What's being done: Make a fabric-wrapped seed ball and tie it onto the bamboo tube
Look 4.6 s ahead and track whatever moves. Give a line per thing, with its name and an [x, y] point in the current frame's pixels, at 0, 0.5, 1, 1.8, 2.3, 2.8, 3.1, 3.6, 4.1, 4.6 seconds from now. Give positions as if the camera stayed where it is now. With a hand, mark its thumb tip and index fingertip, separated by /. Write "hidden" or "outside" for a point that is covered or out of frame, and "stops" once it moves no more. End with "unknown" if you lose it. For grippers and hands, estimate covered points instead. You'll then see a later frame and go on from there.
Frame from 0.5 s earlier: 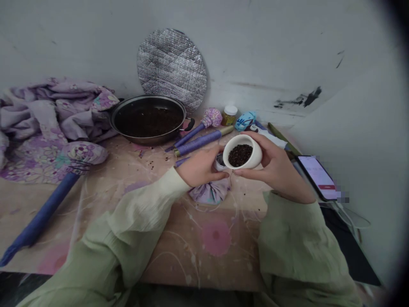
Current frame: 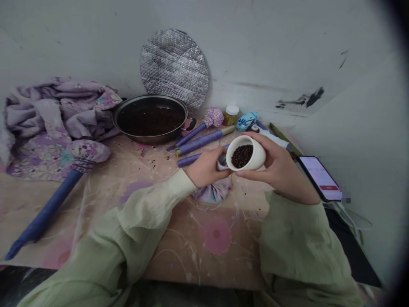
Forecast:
left hand: [233, 171]/[231, 157] [236, 173]/[239, 141] [237, 169]/[237, 144] [235, 166]/[239, 143] [236, 166]/[238, 143] [235, 167]/[238, 145] [236, 167]/[237, 145] [236, 168]/[236, 146] [237, 167]/[237, 148] [236, 163]/[239, 147]

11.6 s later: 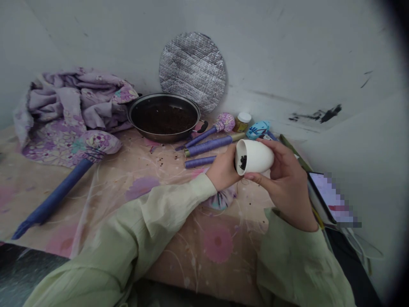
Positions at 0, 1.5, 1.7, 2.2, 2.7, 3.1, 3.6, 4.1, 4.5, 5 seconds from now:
small white ceramic cup: [254, 157] [255, 156] [255, 156] [262, 153] [273, 150] [281, 150] stops
left hand: [253, 173]/[245, 148] [253, 171]/[245, 151] [251, 170]/[244, 152] [251, 170]/[246, 153] [246, 171]/[244, 159] [239, 172]/[237, 159] [242, 171]/[237, 159] [246, 177]/[241, 156] [242, 179]/[233, 168] [242, 180]/[232, 169]
right hand: [245, 173]/[262, 142] [245, 173]/[264, 140] [246, 175]/[266, 141] [257, 171]/[275, 140] [271, 168]/[289, 136] [278, 167]/[295, 136] stops

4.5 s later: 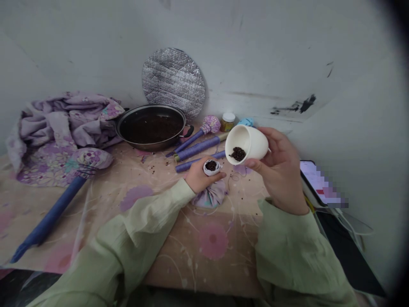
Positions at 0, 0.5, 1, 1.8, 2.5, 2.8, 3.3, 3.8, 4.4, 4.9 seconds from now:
small white ceramic cup: [247, 145] [245, 145] [245, 145] [246, 145] [241, 147] [234, 151] [229, 153] stops
left hand: [226, 175]/[217, 166] [226, 176]/[217, 168] [225, 170]/[217, 167] [226, 175]/[219, 166] [227, 177]/[220, 166] [228, 176]/[224, 162] [230, 175]/[226, 159] stops
right hand: [245, 160]/[257, 130] [243, 160]/[256, 131] [243, 160]/[256, 131] [242, 160]/[256, 131] [237, 162]/[251, 133] [232, 165]/[242, 136] [226, 168]/[235, 137] [224, 170]/[232, 136] stops

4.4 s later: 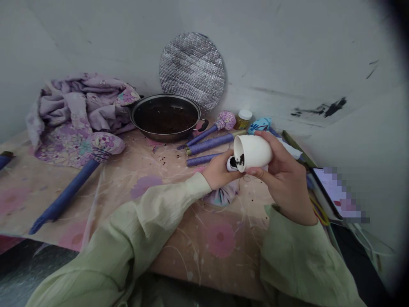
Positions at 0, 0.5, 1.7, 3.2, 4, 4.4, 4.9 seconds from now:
small white ceramic cup: [253, 153] [253, 153] [249, 155] [266, 139] [274, 137] stops
left hand: [247, 174]/[243, 157] [248, 174]/[244, 155] [250, 175]/[244, 155] [252, 172]/[240, 163] [248, 173]/[242, 162] [245, 172]/[240, 162] [238, 178]/[235, 164]
right hand: [248, 168]/[259, 133] [247, 169]/[259, 133] [241, 175]/[256, 135] [267, 154]/[284, 132] [282, 151]/[295, 129] [284, 151]/[298, 129] [286, 150]/[299, 128]

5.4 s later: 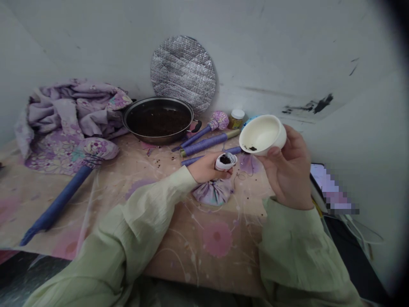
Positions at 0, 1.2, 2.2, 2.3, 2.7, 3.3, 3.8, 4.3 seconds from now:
small white ceramic cup: [263, 136] [243, 150] [242, 152] [245, 151] [240, 153] [271, 144] [257, 166] [257, 169]
left hand: [233, 179]/[232, 168] [239, 175]/[238, 157] [237, 176]/[238, 160] [238, 176]/[237, 162] [238, 176]/[238, 161] [237, 173]/[233, 167] [233, 180]/[231, 167] [222, 183]/[223, 159]
right hand: [270, 148]/[281, 127] [238, 166]/[252, 129] [237, 172]/[248, 132] [243, 168]/[254, 129] [239, 168]/[250, 131] [264, 147]/[271, 137] [247, 169]/[264, 162] [252, 170]/[279, 160]

